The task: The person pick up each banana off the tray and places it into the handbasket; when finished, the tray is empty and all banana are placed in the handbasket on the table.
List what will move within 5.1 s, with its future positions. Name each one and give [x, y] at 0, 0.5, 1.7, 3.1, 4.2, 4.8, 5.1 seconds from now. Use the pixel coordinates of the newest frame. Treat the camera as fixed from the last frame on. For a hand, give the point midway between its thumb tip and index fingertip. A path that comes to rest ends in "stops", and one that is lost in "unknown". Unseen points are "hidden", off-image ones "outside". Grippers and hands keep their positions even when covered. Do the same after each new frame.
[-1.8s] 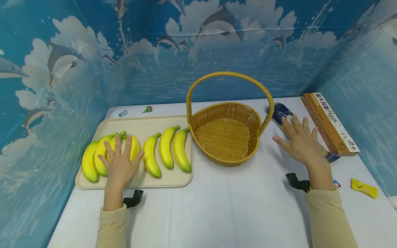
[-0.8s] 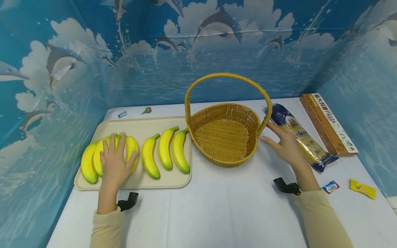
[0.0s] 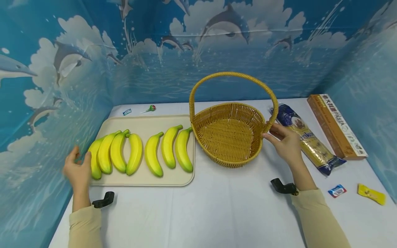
yellow banana: [94, 158] [93, 155] [153, 137] [211, 129] [212, 133] stops
left hand: [88, 148] [95, 156] [157, 135] [216, 124] [186, 128] [103, 135] [103, 140]

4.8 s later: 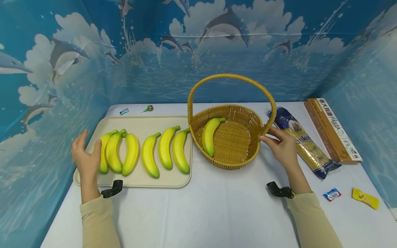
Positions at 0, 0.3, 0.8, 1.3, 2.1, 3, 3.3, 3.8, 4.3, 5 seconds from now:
yellow banana: [103, 151] [103, 151] [101, 150] [97, 143] [175, 133] [221, 126] [222, 129] [221, 133] [221, 138] [219, 140]
left hand: [99, 135] [99, 139] [101, 149] [97, 143] [179, 132] [227, 123] [228, 125] [226, 128] [226, 128] [165, 128]

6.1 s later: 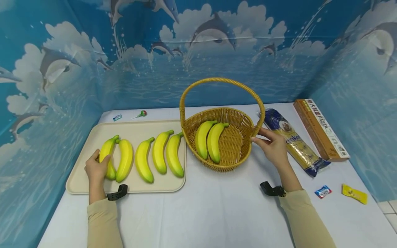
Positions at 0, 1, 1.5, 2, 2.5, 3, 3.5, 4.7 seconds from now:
yellow banana: [107, 156] [123, 142] [195, 141] [225, 136] [226, 138] [226, 141] stops
left hand: [107, 152] [127, 137] [200, 133] [231, 128] [233, 130] [231, 133] [231, 135] [125, 153]

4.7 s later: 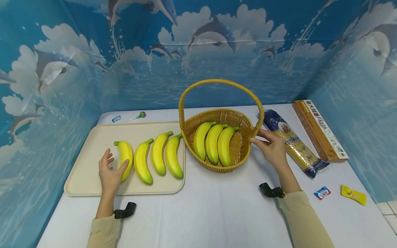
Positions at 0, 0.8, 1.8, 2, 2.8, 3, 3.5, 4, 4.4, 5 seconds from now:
yellow banana: [127, 158] [126, 156] [210, 134] [230, 132] [237, 142] stops
yellow banana: [141, 162] [141, 162] [141, 162] [141, 162] [141, 162] [141, 162] [141, 162] [141, 162] [142, 161] [142, 151]
left hand: [124, 155] [129, 158] [212, 142] [230, 140] [242, 144] [238, 146] [159, 139] [138, 140] [146, 150] [148, 140]

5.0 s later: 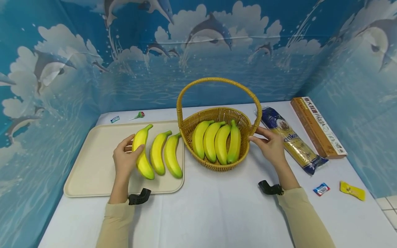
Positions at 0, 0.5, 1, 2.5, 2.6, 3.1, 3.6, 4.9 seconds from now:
yellow banana: [140, 151] [192, 136] [196, 125] [196, 136] stops
yellow banana: [156, 153] [156, 153] [156, 153] [156, 153] [156, 153] [156, 153] [156, 153] [199, 138]
left hand: [146, 140] [199, 123] [204, 117] [173, 129] [162, 130] [153, 133] [162, 143] [207, 128]

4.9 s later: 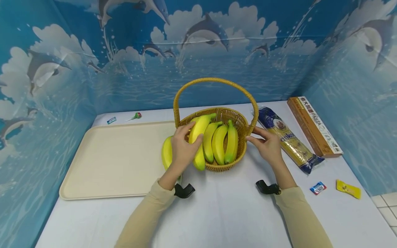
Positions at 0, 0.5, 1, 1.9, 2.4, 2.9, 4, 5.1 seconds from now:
yellow banana: [197, 138] [207, 128] [204, 132] [202, 137] stops
yellow banana: [167, 154] [167, 154] [167, 154] [167, 154] [167, 154] [167, 154] [148, 142] [216, 126]
left hand: [204, 128] [216, 120] [213, 124] [186, 131] [156, 133] [168, 140] [152, 135] [221, 121]

